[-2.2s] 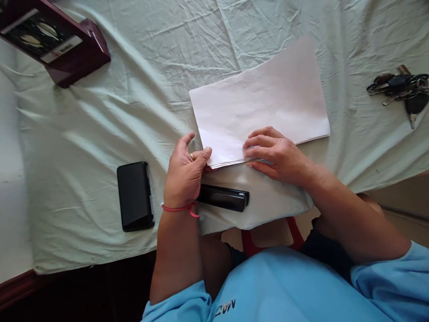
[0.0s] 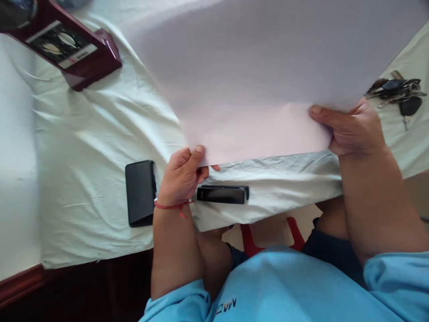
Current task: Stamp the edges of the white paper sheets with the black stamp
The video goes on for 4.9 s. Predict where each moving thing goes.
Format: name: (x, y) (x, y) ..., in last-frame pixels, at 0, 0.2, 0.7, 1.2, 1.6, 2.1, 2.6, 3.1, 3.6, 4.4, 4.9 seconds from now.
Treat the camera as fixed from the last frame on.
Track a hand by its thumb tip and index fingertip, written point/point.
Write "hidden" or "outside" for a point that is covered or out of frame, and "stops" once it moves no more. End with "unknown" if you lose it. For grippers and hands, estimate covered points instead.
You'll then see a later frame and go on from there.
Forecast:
stack of white paper sheets: (263, 85) (265, 94) (285, 100) (313, 81) (307, 95) (301, 107) (305, 107) (301, 105) (297, 112) (273, 80) (271, 102)
black stapler (stamp): (223, 194) (223, 194) (223, 194) (226, 187) (212, 159) (211, 161) (211, 160) (212, 162) (213, 163) (235, 171) (235, 171)
left hand: (218, 141)/(201, 162) (219, 147)/(206, 155) (230, 157)/(214, 157) (229, 192)/(238, 186) (220, 163)/(219, 152) (222, 162)/(221, 152) (224, 161)/(221, 152) (225, 161)/(224, 154) (227, 163)/(228, 157) (213, 136)/(208, 145) (218, 137)/(211, 143)
right hand: (306, 112)/(311, 97) (303, 113)/(309, 107) (317, 114)/(327, 116) (344, 105)/(354, 100) (334, 109)/(346, 108) (325, 120)/(334, 115) (328, 120)/(339, 117) (326, 118)/(335, 115) (323, 117)/(332, 118) (318, 102)/(321, 96) (304, 112)/(303, 109)

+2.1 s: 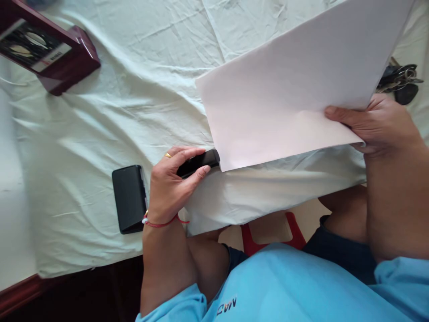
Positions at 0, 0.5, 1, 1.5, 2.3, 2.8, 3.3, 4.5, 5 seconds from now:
stack of white paper sheets: (292, 100) (297, 100) (292, 98) (288, 106) (255, 72) (258, 96) (257, 94) (253, 74) (256, 70)
black stapler (stamp): (198, 163) (197, 163) (198, 165) (200, 166) (220, 174) stops
left hand: (210, 164)/(208, 153) (212, 163)/(208, 153) (213, 163)/(211, 155) (215, 164)/(216, 158) (196, 137)/(195, 146) (203, 138)/(198, 144) (201, 136)/(192, 155) (195, 135)/(189, 143) (184, 130)/(185, 142)
right hand: (317, 113)/(327, 108) (321, 113)/(332, 109) (318, 111)/(328, 107) (315, 110)/(325, 111) (306, 95)/(311, 88) (295, 106)/(294, 102) (295, 90)/(303, 85) (301, 88)/(306, 88) (301, 92)/(306, 91)

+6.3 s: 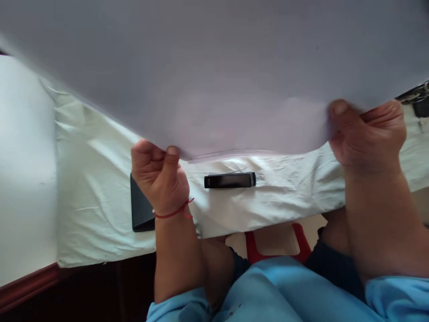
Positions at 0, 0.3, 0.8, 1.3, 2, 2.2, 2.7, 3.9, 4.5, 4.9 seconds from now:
stack of white paper sheets: (248, 76) (262, 113) (259, 102) (246, 111) (260, 88) (264, 76) (266, 93) (295, 106) (315, 108) (318, 114)
black stapler (stamp): (230, 181) (230, 181) (230, 181) (230, 181) (230, 181) (230, 181) (230, 181) (230, 181) (227, 178) (222, 175)
left hand: (179, 145)/(159, 146) (197, 148)/(184, 152) (190, 144)/(185, 148) (190, 145)/(179, 145) (188, 139)/(191, 151) (199, 138)/(200, 150) (207, 143)/(201, 156) (223, 153)/(220, 155) (238, 184)/(235, 173) (234, 179)/(230, 171)

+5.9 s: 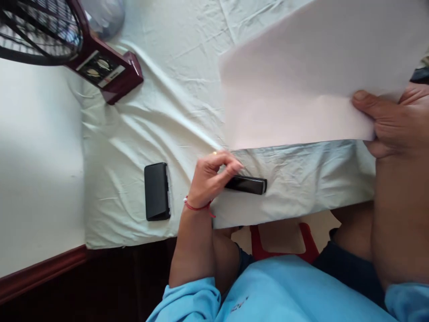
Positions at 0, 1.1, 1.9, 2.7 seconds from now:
stack of white paper sheets: (305, 82) (291, 83) (289, 72) (292, 79)
left hand: (242, 161)/(234, 173) (223, 135)/(215, 144) (220, 133)/(217, 138) (190, 123)/(210, 140)
right hand: (341, 86)/(350, 91) (345, 70)/(342, 70) (351, 83)/(350, 70) (353, 79)/(345, 72)

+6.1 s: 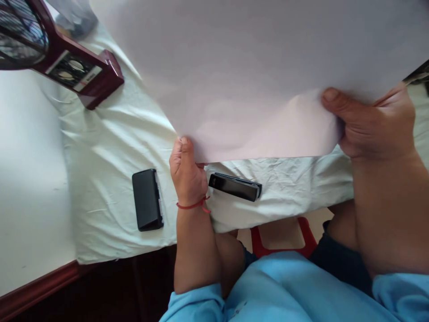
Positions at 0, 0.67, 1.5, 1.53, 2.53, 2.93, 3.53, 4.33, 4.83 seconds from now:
stack of white paper sheets: (265, 73) (275, 82) (274, 82) (275, 81) (299, 47) (293, 59) (300, 75) (298, 82) (301, 77)
black stapler (stamp): (235, 186) (235, 186) (235, 186) (235, 186) (236, 187) (212, 157) (202, 153) (207, 156) (222, 161)
left hand: (184, 130)/(197, 137) (215, 138)/(209, 145) unknown
right hand: (330, 90)/(318, 75) (318, 96)/(315, 92) (306, 100)/(309, 100) (306, 100)/(310, 101) (340, 78)/(347, 84) (329, 81)/(340, 90) (330, 91)/(342, 94) (325, 98)/(334, 99) (330, 83)/(335, 93)

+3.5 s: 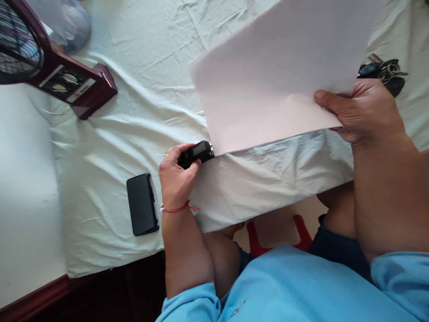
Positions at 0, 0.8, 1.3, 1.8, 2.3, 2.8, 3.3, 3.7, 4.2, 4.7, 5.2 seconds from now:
stack of white paper sheets: (278, 82) (277, 88) (279, 84) (267, 75) (257, 83) (256, 83) (255, 79) (247, 92) (247, 87) (242, 83) (235, 102)
black stapler (stamp): (194, 155) (199, 157) (213, 161) (232, 173) stops
left hand: (199, 161)/(196, 146) (207, 155)/(205, 150) (218, 159)/(216, 155) (173, 137)/(182, 147) (207, 143)/(199, 152) (200, 141)/(192, 159) (189, 138)/(192, 151) (183, 137)/(187, 149) (188, 142)/(190, 144) (181, 141)/(179, 146) (181, 147)/(164, 147)
right hand: (304, 95)/(315, 97) (301, 101)/(309, 101) (303, 88)/(310, 96) (307, 79)/(313, 88) (304, 94)/(303, 86) (304, 85)/(303, 82) (303, 88)/(303, 83) (297, 97)/(293, 95) (298, 96)/(293, 93) (297, 98)/(291, 86) (283, 116)/(285, 99)

